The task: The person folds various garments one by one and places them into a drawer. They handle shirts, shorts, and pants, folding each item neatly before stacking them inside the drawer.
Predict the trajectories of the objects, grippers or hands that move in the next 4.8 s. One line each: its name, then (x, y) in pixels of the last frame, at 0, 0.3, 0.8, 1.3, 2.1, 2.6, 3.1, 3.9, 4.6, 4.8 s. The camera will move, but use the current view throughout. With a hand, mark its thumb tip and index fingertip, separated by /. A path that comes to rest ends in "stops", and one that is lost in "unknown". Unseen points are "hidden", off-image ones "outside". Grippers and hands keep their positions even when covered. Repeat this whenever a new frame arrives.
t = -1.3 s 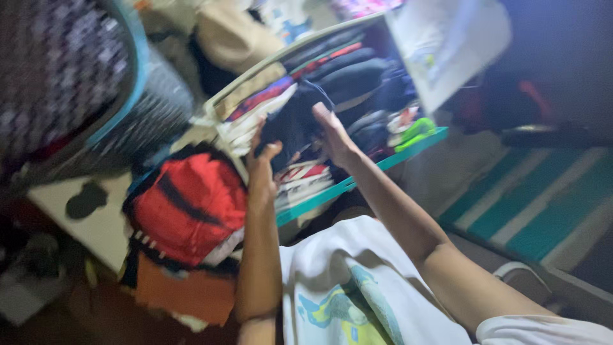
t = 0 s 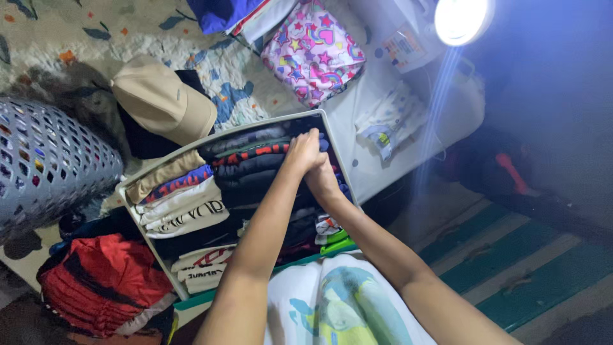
red shorts with black stripes: (103, 283) (103, 283) (103, 283) (103, 283) (103, 283) (115, 293) (111, 292) (169, 274) (178, 283) (179, 287)
left hand: (323, 153)/(315, 134) (325, 146)/(323, 142) (319, 180)/(310, 154) outside outside outside (80, 343)/outside outside/(160, 337) (137, 314)/(122, 305) (139, 311)/(126, 301)
right hand: (306, 168)/(304, 155) (314, 181)/(309, 159) (312, 187)/(313, 156) (246, 219)/(228, 198) (138, 336)/(115, 325) outside/(114, 337) (134, 340)/(117, 333) (186, 324)/(164, 315) (163, 328)/(152, 313) (168, 329)/(158, 319)

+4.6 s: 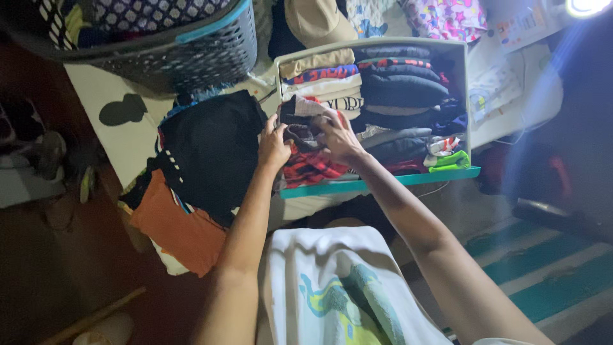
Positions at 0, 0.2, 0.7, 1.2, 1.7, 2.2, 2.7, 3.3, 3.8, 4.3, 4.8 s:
red shorts with black stripes: (312, 144) (311, 147) (316, 90) (346, 84) (328, 111) (326, 112) (353, 126) (340, 145) (381, 226) outside outside
left hand: (291, 144)/(287, 129) (295, 142)/(292, 127) (303, 56)/(298, 41) (306, 151)/(301, 145) (304, 106)/(297, 86) (338, 149)/(348, 121) (317, 114)/(334, 118) (320, 157)/(329, 129) (398, 227)/(404, 217) outside (441, 340)/(431, 326)
right hand: (323, 159)/(319, 142) (327, 162)/(323, 149) (350, 90)/(352, 56) (360, 162)/(351, 136) (361, 118)/(367, 103) (367, 134)/(372, 110) (387, 133)/(382, 121) (377, 152)/(367, 140) (419, 266)/(408, 242) outside outside

